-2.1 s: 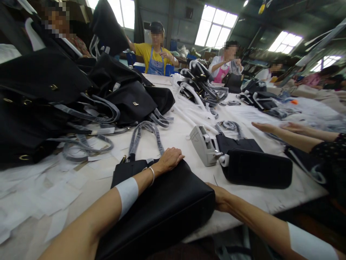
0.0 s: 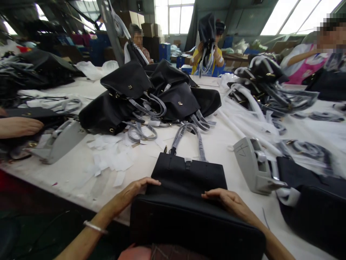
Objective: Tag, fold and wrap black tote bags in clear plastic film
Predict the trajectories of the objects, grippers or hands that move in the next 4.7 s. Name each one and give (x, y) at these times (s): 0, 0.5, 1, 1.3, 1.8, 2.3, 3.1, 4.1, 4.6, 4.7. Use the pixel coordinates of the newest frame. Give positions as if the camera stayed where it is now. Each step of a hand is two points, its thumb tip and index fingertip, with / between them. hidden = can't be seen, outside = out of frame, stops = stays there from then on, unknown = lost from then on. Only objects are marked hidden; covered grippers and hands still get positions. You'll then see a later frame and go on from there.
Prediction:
black tote bag with wrapped handles: (192, 202) (194, 211) (193, 215) (192, 213) (188, 203) (188, 200) (188, 196) (190, 194) (188, 202) (187, 205)
left hand: (143, 181)/(158, 185) (151, 206)/(152, 182) (152, 194)/(153, 185) (160, 213)/(166, 194) (176, 208)/(174, 200) (153, 208)/(156, 205) (172, 188)/(174, 176) (192, 206)/(197, 188) (191, 204)/(200, 191) (192, 207)/(200, 193)
right hand: (219, 193)/(206, 195) (249, 204)/(226, 212) (273, 227)/(229, 209) (242, 238)/(225, 215) (228, 205)/(229, 214) (232, 202)/(232, 214) (234, 194)/(230, 196) outside unknown

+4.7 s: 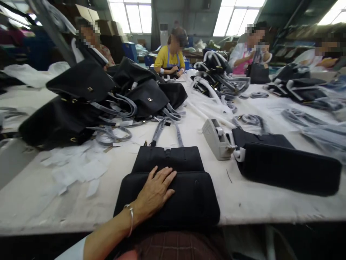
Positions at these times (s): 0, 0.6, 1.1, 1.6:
white foam roll with clear film strip: hidden (162, 155) (161, 165) (174, 167)
left hand: (172, 189)/(177, 174) (171, 190)/(173, 177) (140, 164)/(142, 158) (130, 166)/(130, 168)

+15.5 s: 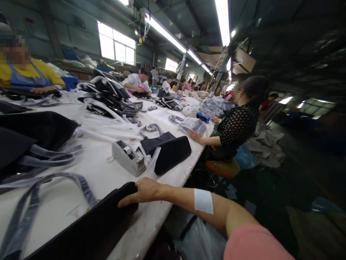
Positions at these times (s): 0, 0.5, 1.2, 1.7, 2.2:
black tote bag with wrapped handles: (84, 231) (52, 255) (53, 251) (51, 252) (50, 253)

